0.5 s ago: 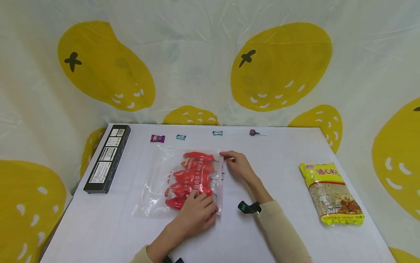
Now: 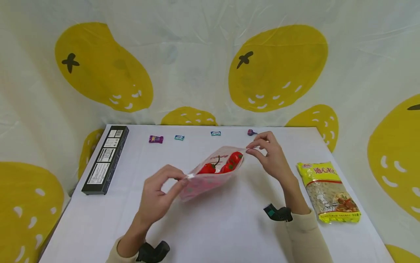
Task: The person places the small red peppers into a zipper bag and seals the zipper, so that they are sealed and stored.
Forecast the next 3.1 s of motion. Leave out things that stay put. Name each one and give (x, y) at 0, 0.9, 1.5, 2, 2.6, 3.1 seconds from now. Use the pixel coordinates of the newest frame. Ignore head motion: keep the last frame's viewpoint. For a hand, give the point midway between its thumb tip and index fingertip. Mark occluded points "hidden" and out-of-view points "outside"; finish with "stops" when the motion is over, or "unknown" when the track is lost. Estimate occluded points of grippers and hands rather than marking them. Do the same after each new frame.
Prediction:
clear zipper bag of red peppers: (211, 172) (210, 174) (214, 181) (198, 175) (202, 164) (210, 153)
left hand: (190, 180) (175, 156) (176, 158) (157, 153) (156, 142) (173, 162)
right hand: (253, 151) (228, 149) (176, 157) (223, 148) (255, 141) (260, 161)

